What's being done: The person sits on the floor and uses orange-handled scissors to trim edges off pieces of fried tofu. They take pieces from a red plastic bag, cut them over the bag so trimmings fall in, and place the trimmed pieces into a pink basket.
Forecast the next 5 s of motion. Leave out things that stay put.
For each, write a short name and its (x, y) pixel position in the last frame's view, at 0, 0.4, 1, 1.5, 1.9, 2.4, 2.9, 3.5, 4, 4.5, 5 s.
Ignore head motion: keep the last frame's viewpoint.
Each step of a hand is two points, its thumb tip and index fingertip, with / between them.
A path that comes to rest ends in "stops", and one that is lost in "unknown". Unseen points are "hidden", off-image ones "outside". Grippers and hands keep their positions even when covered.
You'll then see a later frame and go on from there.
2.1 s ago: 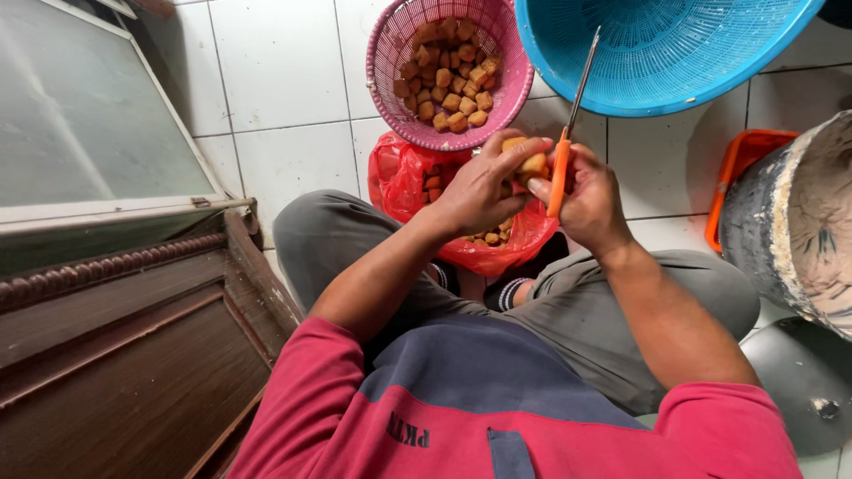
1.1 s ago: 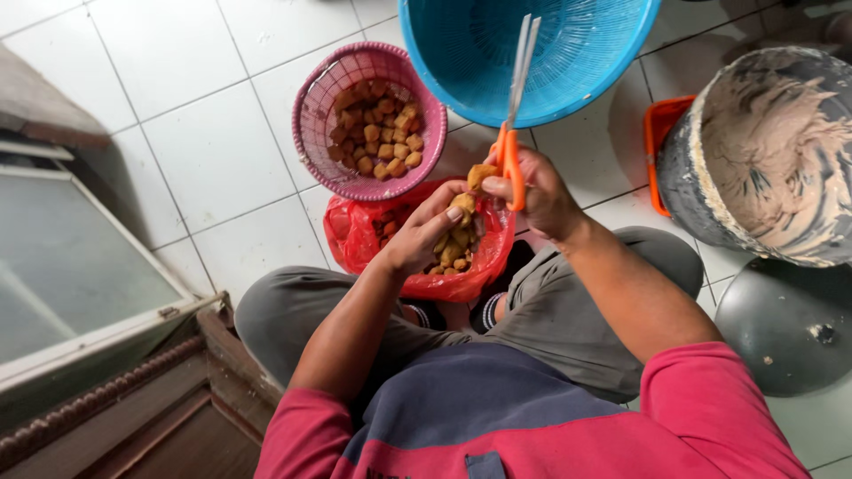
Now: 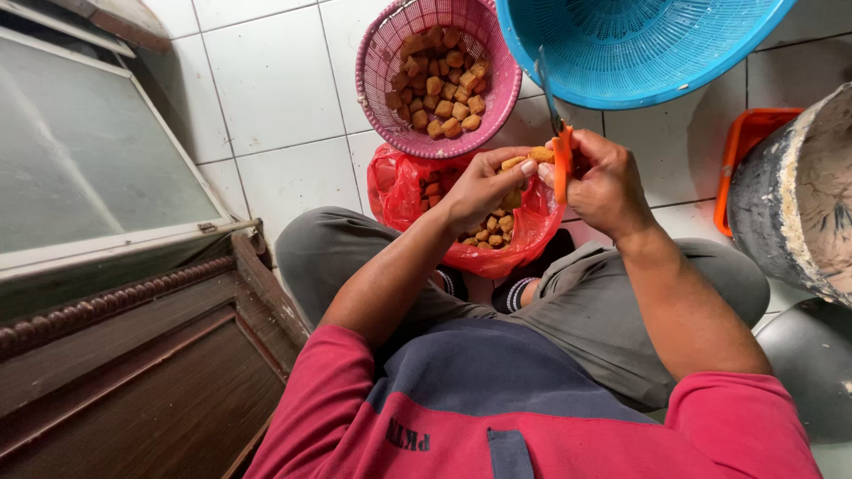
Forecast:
orange-handled scissors: (559, 133) (524, 169) (510, 179) (518, 166) (536, 148) (570, 131) (572, 130) (511, 188) (518, 183) (548, 147) (525, 178)
handful of fried tofu pieces: (511, 189) (457, 134) (457, 136) (488, 165) (434, 112) (517, 194) (510, 187) (456, 142) (482, 168) (442, 120) (477, 157)
fried tofu piece: (539, 156) (455, 82) (451, 82) (492, 119) (436, 74) hidden hidden hidden hidden hidden hidden
fried tofu piece: hidden hidden hidden hidden hidden (533, 167) (528, 152) (454, 94) (483, 124) hidden hidden
left hand: (528, 165)/(545, 158) (438, 88)/(466, 90) (437, 88)/(466, 92) (484, 126)/(501, 117) (415, 65)/(438, 69) (528, 163)/(548, 138) (517, 150)/(532, 152) (440, 94)/(466, 94) (476, 131)/(494, 126) (434, 76)/(434, 48) (473, 117)/(487, 100)
right hand: (539, 170)/(549, 150) (551, 199)/(523, 212) (540, 209)/(519, 220) (538, 199)/(520, 211) (537, 190)/(533, 196) (533, 180)/(547, 169) (533, 178)/(547, 160) (537, 222)/(520, 233) (549, 223)/(524, 228) (543, 189)/(540, 194) (544, 219)/(528, 224)

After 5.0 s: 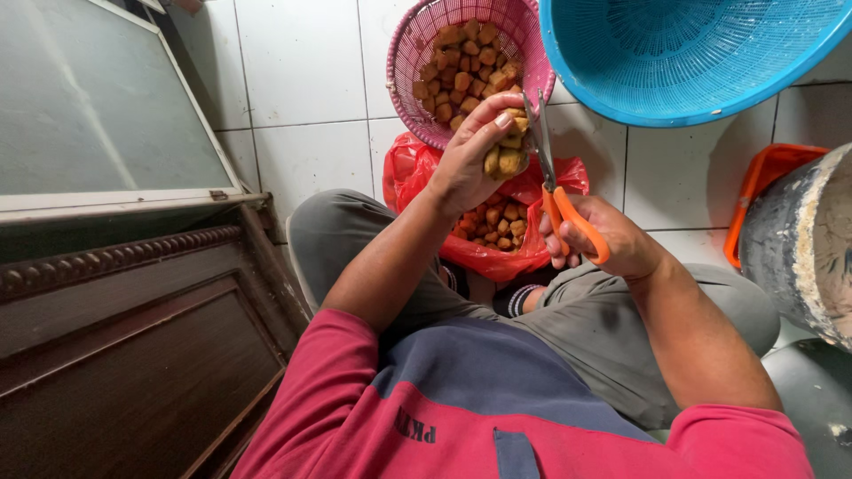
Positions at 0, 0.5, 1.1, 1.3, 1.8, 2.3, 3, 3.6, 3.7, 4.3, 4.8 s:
orange-handled scissors: (550, 184) (541, 193) (544, 194) (546, 196) (565, 165) (605, 161) (627, 165) (553, 204) (549, 201) stops
handful of fried tofu pieces: (505, 157) (482, 135) (495, 157) (499, 167) (467, 107) (527, 175) (538, 199) (487, 145) (487, 147) (491, 148) (481, 147)
fried tofu piece: (514, 122) (491, 97) (506, 114) (513, 126) (467, 65) hidden hidden hidden hidden hidden hidden
fried tofu piece: hidden hidden hidden hidden hidden (537, 150) (583, 162) (497, 97) (497, 99) (505, 102) (503, 108)
left hand: (507, 116)/(523, 100) (473, 88)/(488, 55) (503, 117)/(507, 67) (515, 133)/(516, 65) (459, 64)/(450, 46) (525, 135)/(552, 134) (557, 168)/(572, 163) (479, 97)/(515, 93) (478, 98)/(515, 90) (486, 99)/(506, 101) (499, 110)/(507, 108)
right hand: (566, 227)/(546, 230) (555, 234)/(541, 237) (565, 234)/(544, 237) (568, 240)/(546, 241) (557, 207)/(557, 213) (553, 202)/(580, 178) (588, 177)/(618, 160) (563, 250)/(549, 247) (560, 246)/(550, 245) stops

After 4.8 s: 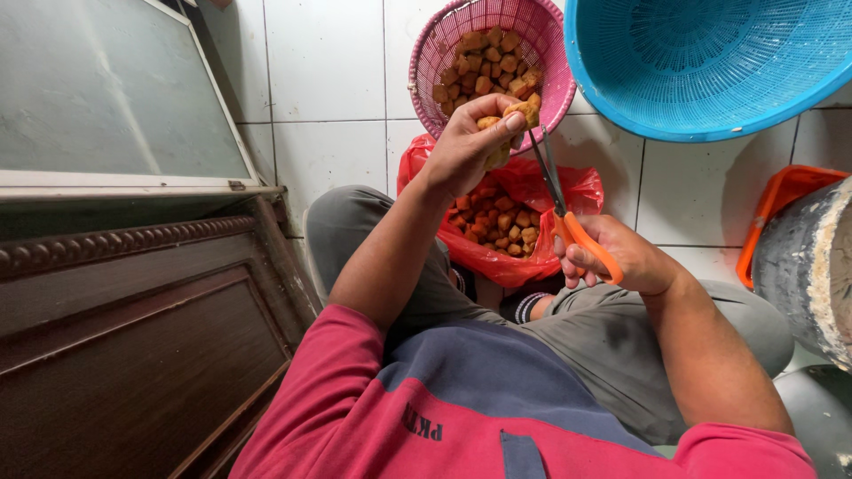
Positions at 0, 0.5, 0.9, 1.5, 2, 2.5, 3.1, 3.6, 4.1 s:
orange-handled scissors: (560, 208) (557, 208) (561, 204) (579, 186) (590, 169) (645, 153) (555, 203) (565, 201) (589, 174)
handful of fried tofu pieces: (498, 152) (499, 153) (516, 172) (480, 107) (548, 193) (552, 197) (507, 146) (522, 171) (492, 124)
fried tofu piece: (522, 114) (520, 114) (535, 140) hidden hidden hidden hidden hidden hidden
fried tofu piece: hidden hidden hidden hidden (553, 171) (582, 166) (516, 95) (537, 126) (501, 61)
left hand: (518, 116)/(526, 115) (509, 110)/(518, 109) (541, 145)/(546, 141) (472, 49)/(492, 43) (543, 146)/(567, 156) (576, 173)/(589, 176) (498, 93)/(524, 98) (531, 130)/(551, 131) (489, 63)/(507, 71)
right hand: (568, 254)/(560, 255) (566, 256)/(558, 256) (571, 245)/(557, 247) (568, 225)/(568, 227) (552, 215)/(569, 201) (592, 191)/(608, 182) (570, 243)/(553, 247) (583, 247)/(559, 245) (575, 219)/(572, 221)

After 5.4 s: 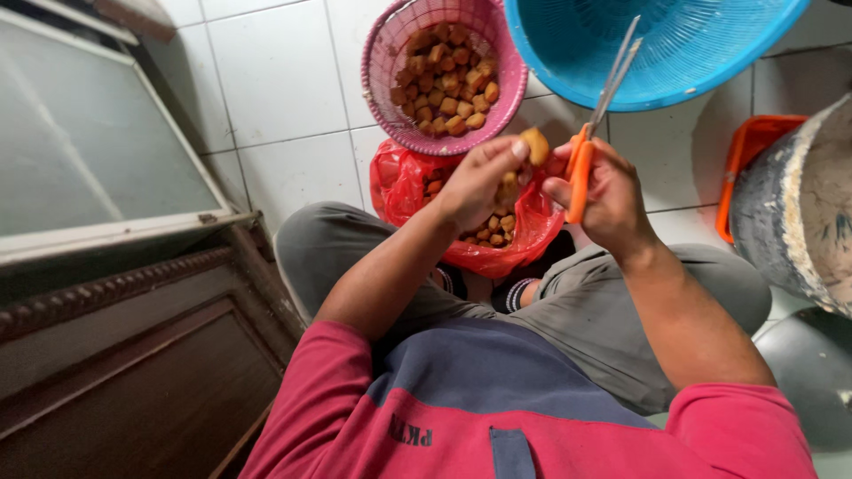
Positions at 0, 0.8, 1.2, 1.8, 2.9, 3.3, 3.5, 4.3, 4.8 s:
orange-handled scissors: (590, 130) (517, 185) (527, 178) (535, 167) (530, 178) (514, 187) (513, 188) (527, 181) (583, 144)
handful of fried tofu pieces: (509, 188) (462, 143) (493, 173) (455, 119) (470, 147) (459, 140) (461, 142) (482, 162) (501, 151)
fried tofu piece: (534, 145) (469, 90) (503, 128) hidden hidden hidden hidden hidden hidden
fried tofu piece: hidden hidden hidden hidden (481, 104) (466, 92) (468, 95) (492, 124) hidden
left hand: (519, 145)/(534, 160) (452, 94)/(475, 99) (500, 138)/(515, 146) (445, 93)/(461, 55) (469, 106)/(482, 86) (451, 94)/(462, 76) (454, 98)/(463, 80) (491, 127)/(486, 86) (487, 115)/(502, 102)
right hand: (551, 185)/(558, 159) (547, 221)/(525, 232) (551, 221)/(528, 229) (536, 214)/(531, 214) (549, 221)/(524, 221) (531, 223)/(521, 233) (529, 223)/(522, 232) (530, 225)/(533, 230) (529, 198)/(547, 175)

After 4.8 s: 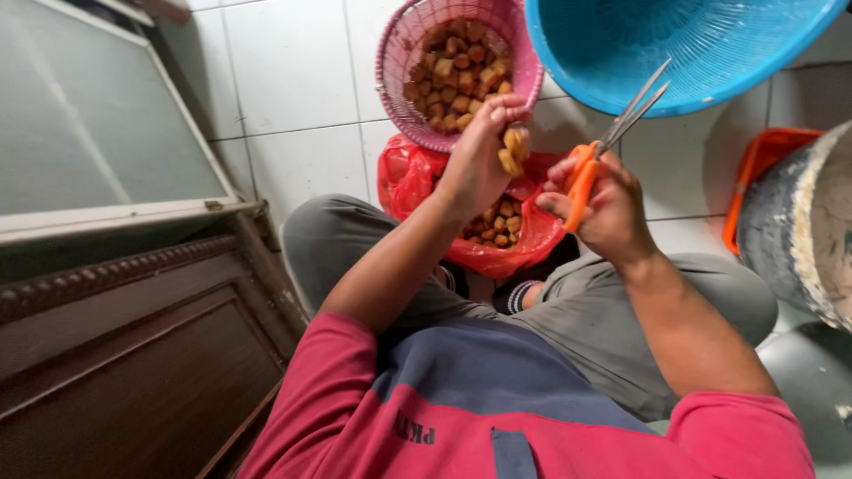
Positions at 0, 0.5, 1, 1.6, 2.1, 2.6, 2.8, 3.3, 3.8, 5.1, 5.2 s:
orange-handled scissors: (598, 149) (603, 139) (636, 119) (528, 190) (539, 189) (626, 129) (618, 135) (595, 143) (563, 161) (527, 189) (526, 188)
handful of fried tofu pieces: (513, 152) (535, 191) (507, 174) (472, 153) hidden hidden hidden hidden hidden hidden hidden
fried tofu piece: hidden (543, 173) (525, 128) (485, 96) (508, 121) (449, 66) hidden hidden hidden hidden hidden
fried tofu piece: hidden hidden hidden hidden hidden hidden (476, 123) (547, 179) (502, 104) (484, 93) (483, 92)
left hand: (501, 115)/(516, 102) (532, 155)/(555, 163) (520, 131)/(535, 118) (469, 93)/(492, 82) (502, 130)/(515, 111) (434, 49)/(432, 46) (470, 77)/(480, 60) (542, 157)/(549, 113) (488, 104)/(499, 84) (468, 94)/(479, 78) (470, 94)/(478, 77)
right hand: (539, 201)/(559, 178) (552, 170)/(564, 165) (598, 161)/(592, 152) (543, 228)/(532, 235) (564, 231)/(538, 235) (606, 177)/(594, 180) (570, 183)/(582, 170) (551, 181)/(567, 171) (569, 218)/(541, 204) (548, 228)/(531, 234) (548, 228)/(531, 234)

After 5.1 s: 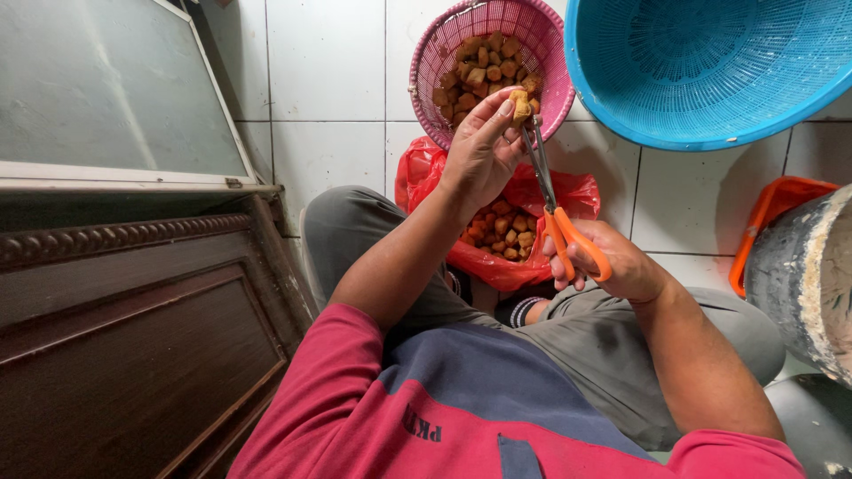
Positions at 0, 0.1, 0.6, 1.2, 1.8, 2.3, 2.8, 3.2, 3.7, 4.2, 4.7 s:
orange-handled scissors: (551, 205) (551, 204) (561, 202) (802, 200) (673, 164) (632, 161) (675, 159) (626, 166) (658, 145) (625, 179) (565, 212)
fried tofu piece: (520, 106) (520, 106) (545, 144) hidden hidden hidden hidden hidden hidden hidden hidden
handful of fried tofu pieces: hidden hidden hidden hidden hidden hidden hidden (557, 195) (549, 185) (548, 192) (522, 147)
fried tofu piece: hidden hidden hidden hidden hidden hidden hidden (576, 171) (590, 174) (588, 170) (526, 104)
left hand: (506, 105)/(517, 91) (507, 105)/(517, 91) (539, 143)/(549, 110) (514, 227)/(512, 223) (540, 227)/(545, 218) (529, 223)/(535, 212) (528, 241)/(523, 222) (570, 158)/(591, 173) (552, 158)/(575, 162) (579, 180)/(590, 169) (513, 108)/(537, 85)
right hand: (569, 245)/(549, 250) (569, 245)/(549, 250) (566, 240)/(556, 249) (789, 209)/(762, 217) (636, 210)/(635, 205) (603, 204)/(607, 202) (651, 205)/(634, 198) (582, 209)/(600, 189) (589, 191)/(610, 167) (580, 184)/(615, 166) (581, 256)/(556, 257)

